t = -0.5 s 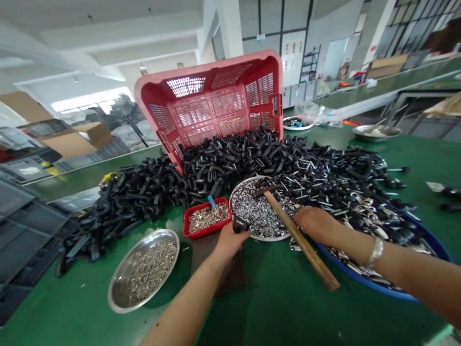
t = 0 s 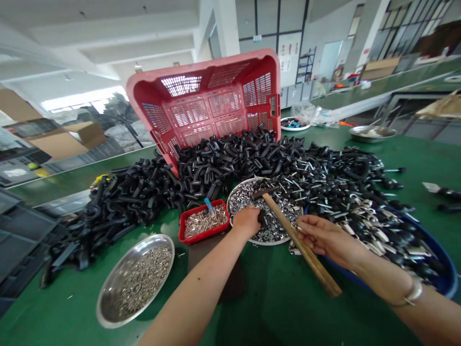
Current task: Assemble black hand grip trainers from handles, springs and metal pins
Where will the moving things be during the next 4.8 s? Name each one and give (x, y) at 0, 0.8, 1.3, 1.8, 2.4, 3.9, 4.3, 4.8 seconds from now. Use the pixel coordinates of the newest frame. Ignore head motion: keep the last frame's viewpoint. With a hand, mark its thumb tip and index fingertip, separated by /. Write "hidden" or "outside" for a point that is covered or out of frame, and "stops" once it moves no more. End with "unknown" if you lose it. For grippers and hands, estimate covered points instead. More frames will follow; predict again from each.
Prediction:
black plastic grip handle: (260, 219) (227, 262) (208, 269) (208, 272) (206, 278) (211, 272) stops
metal coil spring: (300, 229) (239, 241) (215, 249) (215, 246) (200, 249) (208, 245) (208, 245) (201, 244)
left hand: (258, 224)/(261, 220) (238, 239)/(236, 238) (213, 246)/(214, 249) (210, 248)/(213, 251) (211, 259)/(214, 262) (209, 246)/(216, 253) (207, 247)/(214, 248) (206, 247)/(212, 249)
right hand: (300, 225)/(297, 226) (243, 239)/(243, 240) (216, 244)/(220, 248) (216, 243)/(220, 245) (202, 241)/(202, 241) (216, 242)/(216, 242) (210, 249)/(212, 251) (205, 248)/(206, 250)

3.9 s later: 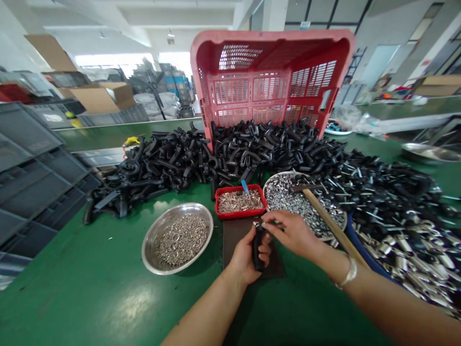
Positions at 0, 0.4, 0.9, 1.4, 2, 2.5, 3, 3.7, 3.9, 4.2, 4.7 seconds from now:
black plastic grip handle: (257, 249) (257, 250) (256, 251) (255, 251) (256, 250) (242, 251) (240, 237) (246, 234) (252, 233) (249, 230) (246, 228)
metal coil spring: (257, 223) (259, 223) (252, 221) (251, 226) (255, 223) (240, 214) (234, 214) (236, 214) (247, 214) (244, 213) (242, 216)
black knob adjusting screw: hidden hidden hidden hidden hidden (252, 238) (249, 235) (259, 232) (263, 228) (261, 226) (257, 224)
left hand: (255, 225)/(264, 232) (255, 225)/(263, 228) (253, 225)/(262, 228) (259, 227)/(262, 230) (257, 226)/(263, 231) (239, 224)/(253, 230) (234, 227)/(250, 232) (245, 227)/(253, 230) (250, 222)/(257, 231) (254, 222)/(257, 225) (252, 219)/(252, 226)
right hand: (270, 222)/(268, 222) (266, 227)/(267, 229) (263, 225)/(263, 227) (304, 209)/(303, 205) (316, 215)/(314, 209) (268, 248)/(257, 238) (263, 254)/(253, 242) (267, 237)/(255, 223) (266, 232)/(262, 219) (263, 224)/(263, 231) (260, 220)/(262, 231)

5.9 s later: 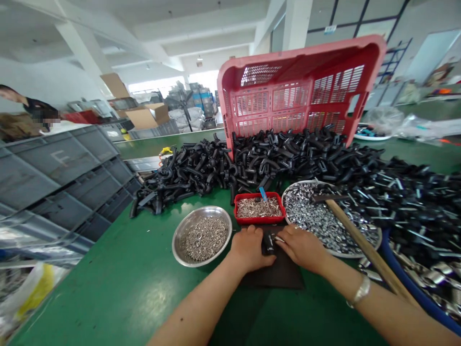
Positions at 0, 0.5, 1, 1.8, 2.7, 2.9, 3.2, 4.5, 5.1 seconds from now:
wooden-handled hammer: (362, 242) (357, 237) (374, 242) (356, 258) (312, 258) (312, 255) (327, 252) (362, 235) (362, 235)
black plastic grip handle: (264, 243) (258, 243) (258, 243) (258, 243) (260, 243) (259, 240) (259, 240) (274, 243) (269, 255)
metal coil spring: (279, 239) (279, 243) (279, 243) (279, 243) (278, 242) (279, 241) (277, 240) (288, 219) (281, 229)
black plastic grip handle: hidden hidden hidden hidden hidden hidden hidden (227, 203) (252, 220)
left hand: (276, 262)/(263, 238) (255, 205)/(254, 203) (252, 200)/(251, 200) (270, 231)/(268, 232) (273, 262)/(262, 237) (273, 261)/(260, 237) (273, 262)/(259, 237) (237, 188)/(238, 190) (256, 220)/(260, 226)
right hand: (278, 240)/(276, 239) (347, 229)/(348, 226) (351, 225)/(352, 220) (342, 255)/(339, 240) (317, 269)/(300, 242) (317, 269)/(300, 239) (322, 259)/(314, 230) (277, 222)/(281, 224) (272, 234)/(273, 230)

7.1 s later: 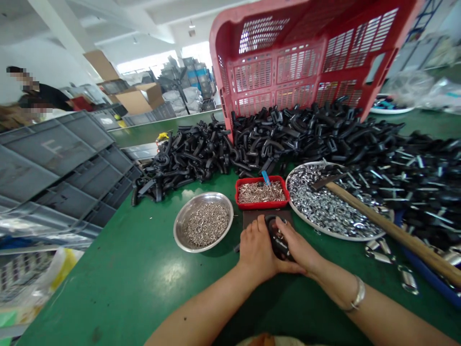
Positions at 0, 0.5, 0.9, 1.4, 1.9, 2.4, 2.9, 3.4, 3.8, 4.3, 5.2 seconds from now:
wooden-handled hammer: (385, 224) (385, 224) (385, 224) (385, 224) (385, 224) (385, 224) (385, 224) (385, 224) (380, 216) (330, 235) (388, 219)
black plastic grip handle: (279, 251) (280, 245) (272, 238) (259, 242) (259, 242) (259, 242) (259, 242) (268, 240) stops
metal coil spring: (280, 234) (284, 225) (278, 224) (278, 226) (278, 226) (278, 226) (277, 225) (277, 224) (278, 227) (277, 227) (281, 225)
black knob adjusting screw: (287, 255) (290, 250) (278, 244) (278, 247) (278, 247) (278, 247) (278, 247) (277, 244) (277, 247) (276, 247) (276, 241)
black plastic grip handle: (269, 223) (270, 217) (267, 220) (262, 219) (262, 219) (262, 219) (262, 219) (277, 220) (274, 227) (260, 229) (272, 232)
left hand: (301, 266)/(266, 216) (297, 257)/(273, 211) (288, 252)/(265, 211) (261, 198)/(259, 196) (260, 191)/(255, 192) (260, 218)/(264, 217) (267, 221)/(265, 222) (281, 246)/(269, 224) (282, 258)/(268, 222) (281, 258)/(264, 215) (279, 245)/(269, 226)
right hand: (278, 217)/(268, 222) (289, 210)/(274, 205) (280, 192)/(276, 192) (276, 189)/(276, 190) (288, 216)/(284, 218) (287, 218)/(281, 221) (282, 219)/(280, 219) (294, 232)/(279, 220) (358, 212)/(365, 210) (337, 248)/(320, 223) (307, 227)/(294, 214)

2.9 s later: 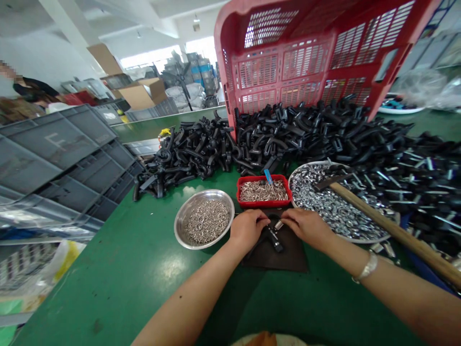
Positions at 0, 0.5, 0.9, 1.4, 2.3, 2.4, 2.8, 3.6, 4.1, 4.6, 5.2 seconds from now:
wooden-handled hammer: (385, 224) (385, 224) (387, 219) (335, 239) (383, 221) stops
black plastic grip handle: (259, 243) (269, 240) (269, 239) (266, 239) (269, 237) (273, 231) (276, 247) (270, 245) stops
metal coil spring: (279, 225) (278, 224) (280, 227) (278, 227) (283, 226) (284, 226) (279, 218) (275, 217) stops
black plastic grip handle: (270, 220) (280, 220) (276, 226) (264, 228) (273, 230) (276, 230) (262, 232) (256, 218) stops
blue-handled metal tool: (268, 176) (268, 176) (268, 176) (268, 176) (268, 176) (268, 176) (268, 176) (271, 170) (290, 203) (287, 203) (291, 199)
left hand: (268, 221)/(267, 221) (282, 246)/(271, 224) (282, 258)/(269, 222) (282, 258)/(265, 214) (280, 246)/(271, 226) (277, 231)/(273, 232) (261, 206)/(268, 225) (260, 221)/(254, 208) (260, 220)/(254, 208) (259, 219)/(254, 208) (263, 221)/(258, 208)
right hand: (283, 219)/(282, 220) (296, 232)/(281, 220) (363, 214)/(370, 213) (341, 251)/(324, 225) (309, 228)/(297, 214) (289, 229)/(278, 220) (280, 217)/(277, 214) (276, 180)/(273, 174) (281, 209)/(284, 205) (274, 211)/(279, 210) (281, 202)/(286, 198)

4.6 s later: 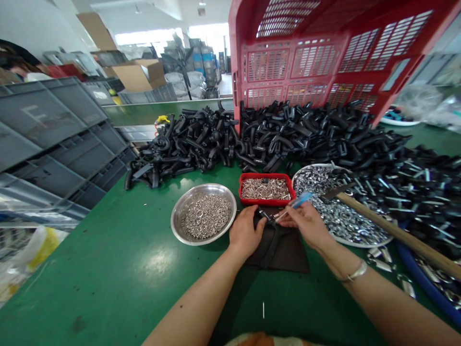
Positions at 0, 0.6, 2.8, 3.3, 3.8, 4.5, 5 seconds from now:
black plastic grip handle: (259, 217) (263, 218) hidden hidden (266, 225) stops
blue-handled metal tool: (297, 203) (300, 199) (272, 173) stops
left hand: (263, 218)/(257, 206) (268, 220)/(262, 207) (212, 228)/(212, 225) (210, 216)/(208, 215) (231, 217)/(233, 216) (264, 219)/(263, 220) (264, 220)/(261, 222)
right hand: (281, 211)/(285, 210) (289, 202)/(293, 197) unknown

